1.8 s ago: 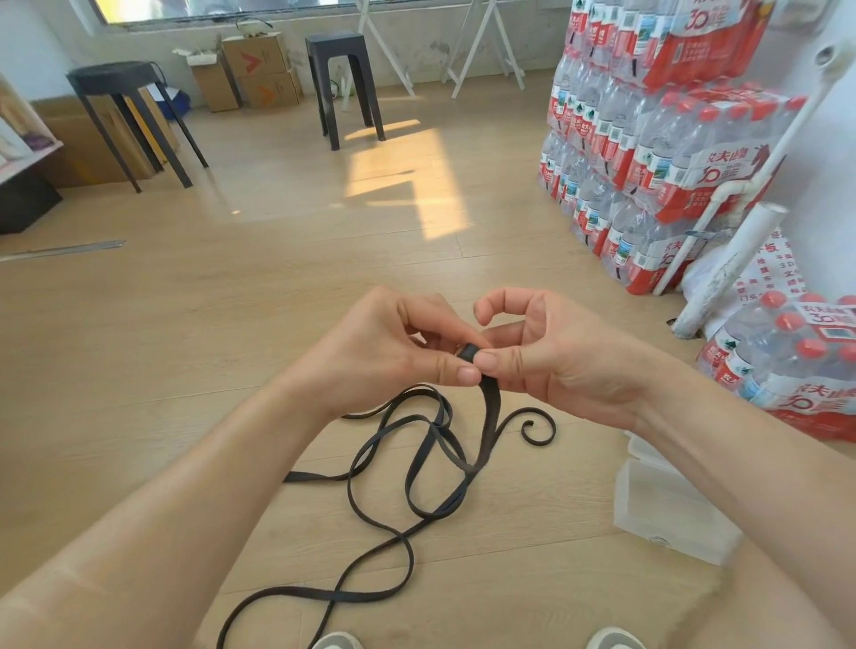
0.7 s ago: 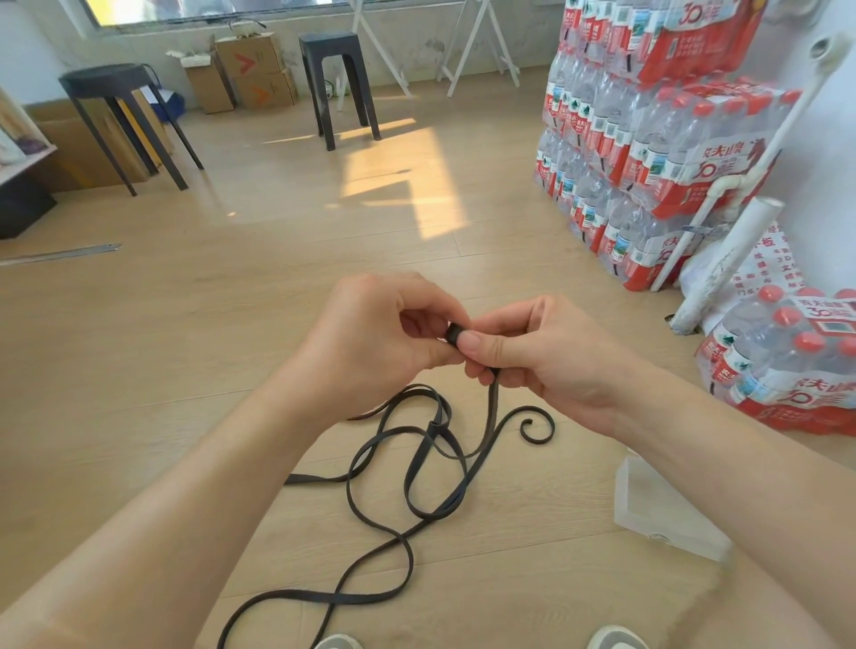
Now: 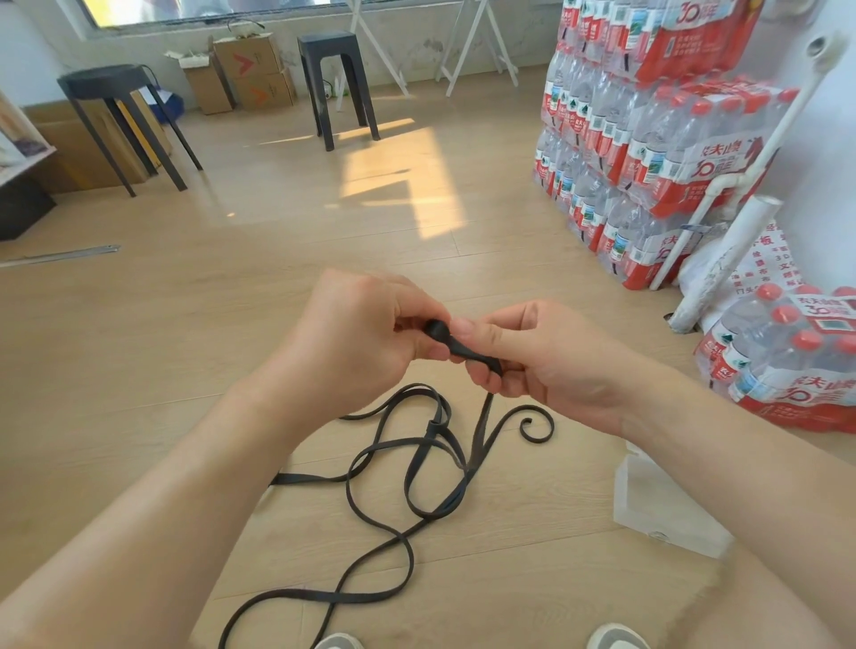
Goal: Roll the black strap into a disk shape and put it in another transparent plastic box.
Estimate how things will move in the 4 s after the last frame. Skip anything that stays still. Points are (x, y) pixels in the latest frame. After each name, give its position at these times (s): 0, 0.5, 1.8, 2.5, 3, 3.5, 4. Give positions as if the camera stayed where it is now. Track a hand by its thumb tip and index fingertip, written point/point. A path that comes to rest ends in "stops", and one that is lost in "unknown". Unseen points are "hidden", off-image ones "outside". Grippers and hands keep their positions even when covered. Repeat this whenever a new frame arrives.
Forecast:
black strap: (441, 333) (454, 337) (460, 320) (462, 342) (457, 341) (457, 343) (450, 340)
left hand: (447, 348)/(456, 330) (467, 362)/(464, 331) (474, 345)/(479, 319) (471, 366)/(472, 340) (454, 360)/(470, 339) (460, 362)/(476, 342) (451, 362)/(465, 342)
right hand: (447, 328)/(442, 365) (460, 348)/(456, 361) (471, 330)/(457, 346) (466, 341)/(455, 373) (468, 320)/(458, 377) (460, 344)/(455, 376) (459, 335)/(453, 384)

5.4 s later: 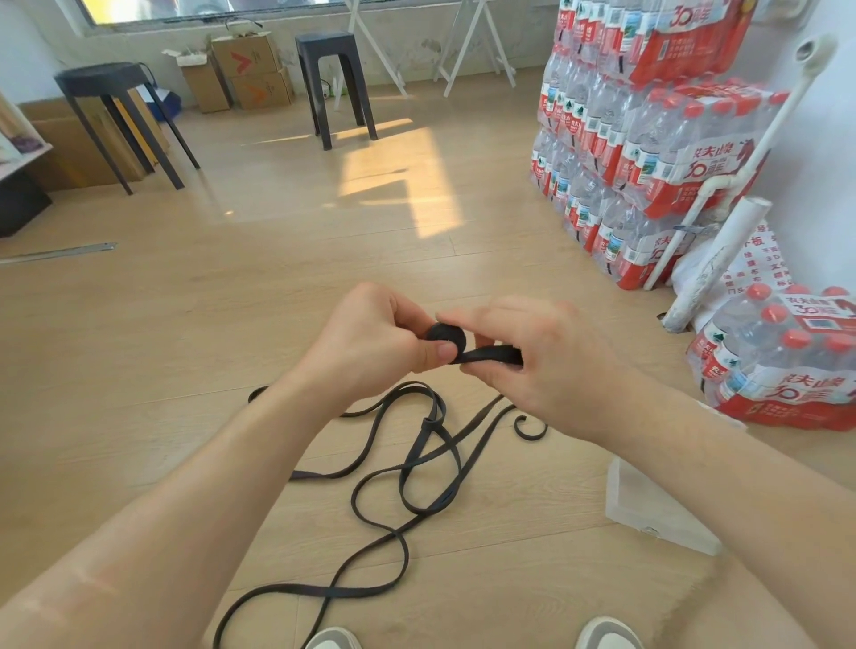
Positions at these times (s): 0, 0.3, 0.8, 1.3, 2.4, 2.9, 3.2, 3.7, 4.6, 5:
black strap: (448, 337) (441, 368) (458, 346) (456, 309) (466, 308) (473, 336) (467, 329) (467, 337) (449, 340) (463, 355)
left hand: (453, 353)/(452, 351) (441, 385)/(439, 386) (470, 363)/(482, 345) (469, 326)/(471, 303) (484, 322)/(477, 264) (481, 363)/(498, 314) (485, 366)/(479, 306) (506, 380)/(473, 305) (476, 388)/(473, 321) (492, 422)/(514, 334)
right hand: (464, 367)/(432, 311) (451, 385)/(432, 349) (467, 360)/(447, 363) (475, 328)/(461, 329) (473, 319)/(462, 324) (490, 344)/(464, 333) (495, 341)/(461, 322) (491, 336)/(475, 310) (478, 352)/(472, 333) (477, 364)/(481, 315)

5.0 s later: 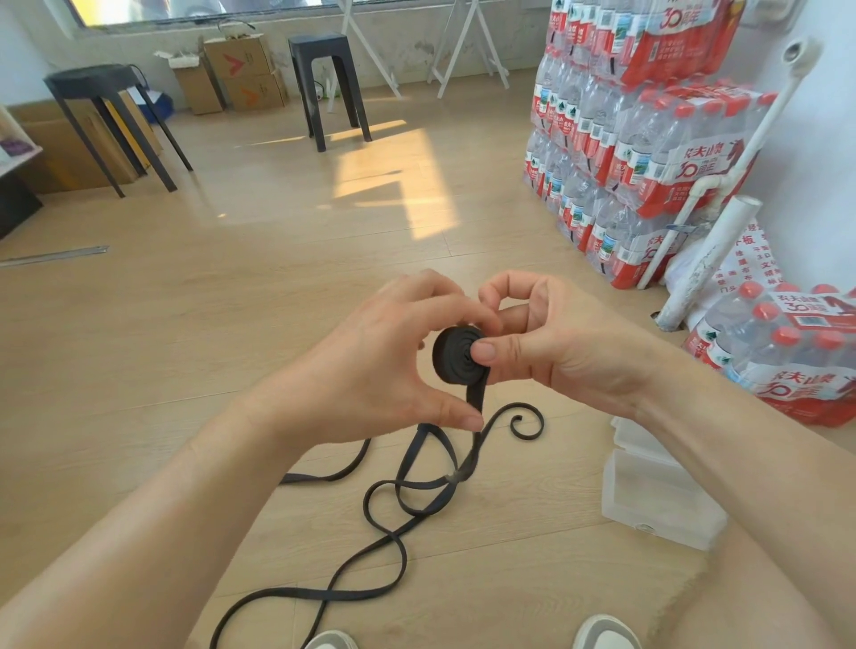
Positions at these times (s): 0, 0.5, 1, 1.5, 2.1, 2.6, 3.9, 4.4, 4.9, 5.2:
black strap: (457, 355) (450, 356) (448, 366) (458, 362) (432, 335) (444, 338) (432, 333) (430, 326) (440, 346) (446, 354)
left hand: (487, 422)/(508, 334) (475, 410)/(483, 335) (479, 421)/(474, 340) (472, 407)/(509, 330) (459, 381)/(449, 315) (462, 386)/(487, 303) (452, 385)/(456, 314) (453, 374)/(443, 307) (484, 416)/(455, 318) (466, 411)/(489, 329)
right hand: (472, 364)/(475, 315) (471, 357)/(461, 327) (463, 387)/(447, 328) (474, 365)/(457, 317) (461, 351)/(447, 329) (465, 353)/(465, 311) (461, 347)/(451, 327) (461, 340)/(444, 324) (459, 351)/(446, 328) (463, 347)/(467, 321)

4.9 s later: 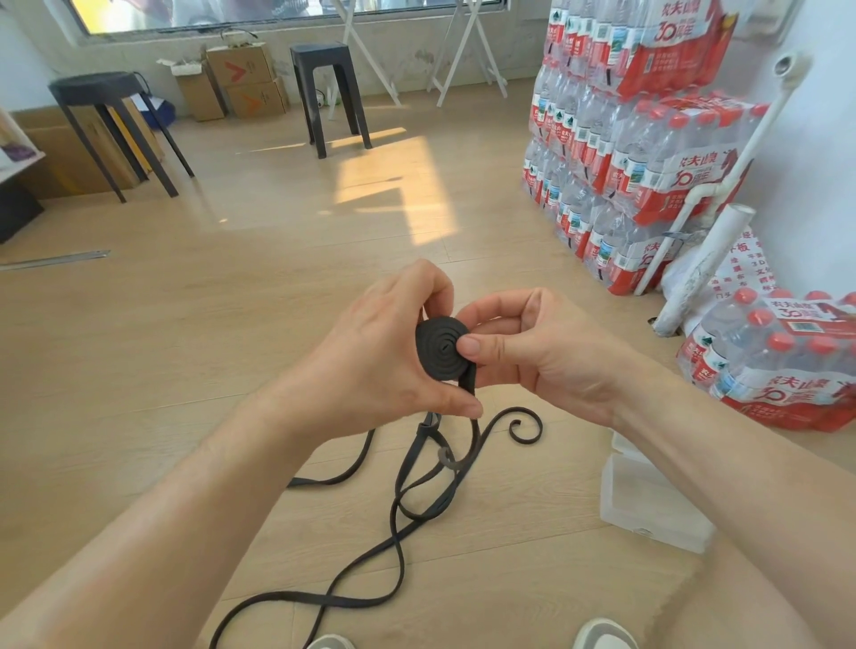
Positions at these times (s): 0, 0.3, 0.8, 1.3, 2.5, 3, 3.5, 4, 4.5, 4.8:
black strap: (441, 348) (446, 355) (436, 335) (444, 340) (445, 341) (472, 351) (430, 323) (455, 295) (441, 327) (433, 343)
left hand: (484, 415)/(455, 320) (466, 410)/(489, 331) (471, 383)/(456, 325) (477, 403)/(492, 300) (493, 399)/(438, 307) (466, 370)/(480, 346) (416, 331)/(434, 315) (460, 323)/(458, 297) (432, 339)/(437, 320) (428, 350)/(426, 339)
right hand: (459, 352)/(447, 330) (464, 348)/(467, 324) (459, 349)/(439, 339) (462, 352)/(444, 331) (474, 334)/(437, 325) (464, 353)/(439, 364) (461, 307)/(448, 371) (479, 294)/(439, 331) (468, 298)/(446, 375) (458, 318)/(445, 383)

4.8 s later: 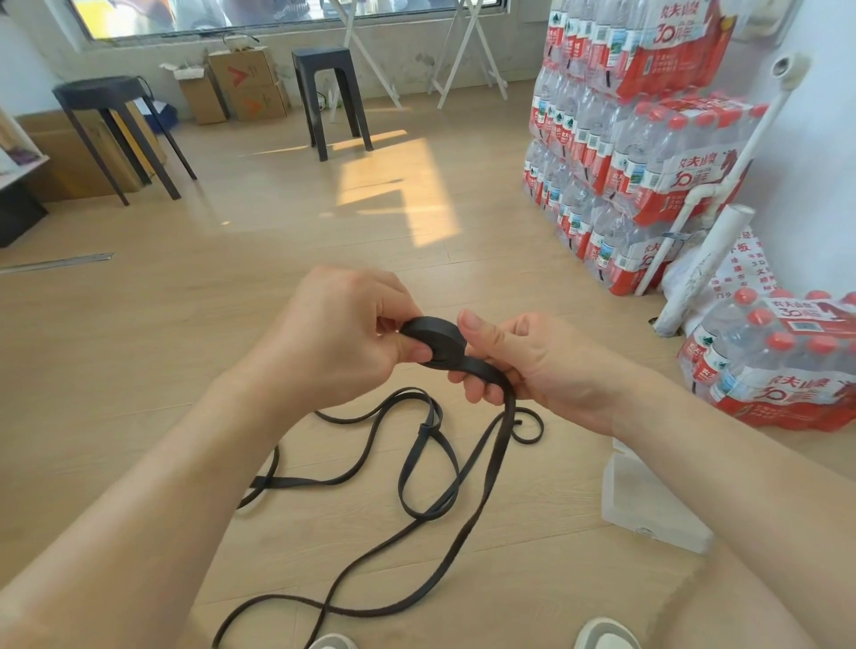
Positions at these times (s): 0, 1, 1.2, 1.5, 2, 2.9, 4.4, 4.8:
black strap: (435, 343) (437, 323) (434, 329) (437, 333) (449, 307) (440, 330) (452, 311) (444, 329)
left hand: (429, 350)/(427, 339) (420, 336)/(438, 317) (416, 334)/(431, 318) (418, 330)/(417, 333) (448, 336)/(453, 315) (423, 332)/(429, 322) (454, 332)/(457, 308) (427, 341)/(446, 325)
right hand: (459, 318)/(446, 382) (468, 311)/(433, 363) (460, 315)/(438, 377) (455, 318)/(437, 378) (478, 289)/(434, 354) (457, 318)/(444, 368) (477, 286)/(432, 348) (464, 298)/(437, 371)

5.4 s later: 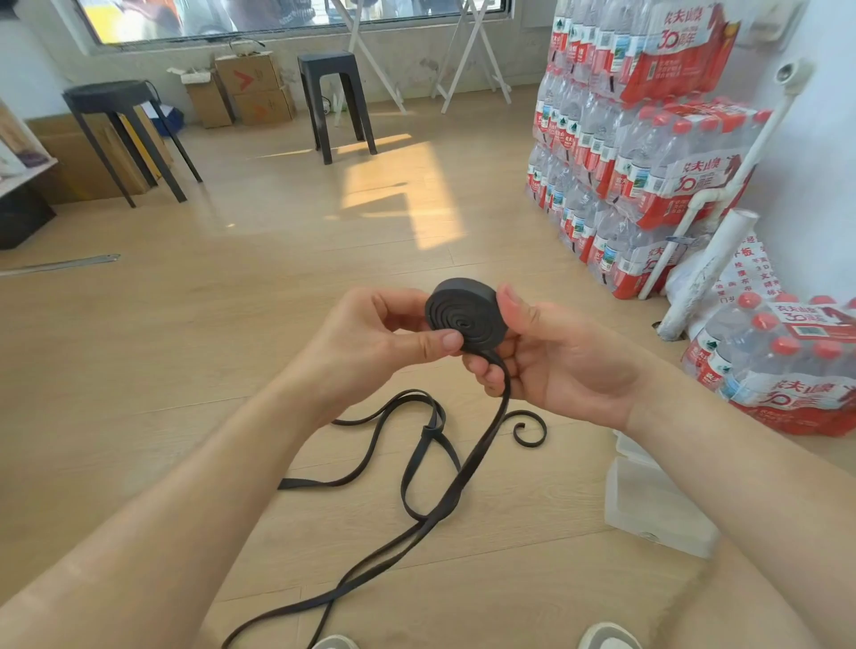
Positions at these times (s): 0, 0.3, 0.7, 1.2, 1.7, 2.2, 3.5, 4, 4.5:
black strap: (465, 316) (470, 311) (427, 303) (422, 345) (466, 306) (440, 320) (435, 292) (456, 282) (479, 278)
left hand: (463, 343)/(468, 321) (467, 336)/(470, 316) (421, 317)/(424, 306) (415, 355)/(414, 354) (451, 350)/(472, 293) (425, 309)/(445, 286) (412, 285)/(408, 271) (451, 283)/(417, 248) (470, 327)/(462, 231)
right hand: (498, 286)/(439, 334) (509, 283)/(439, 324) (461, 349)/(450, 292) (450, 371)/(418, 295) (456, 325)/(457, 298) (480, 331)/(463, 342) (464, 297)/(457, 280) (471, 298)/(476, 279) (496, 285)/(496, 272)

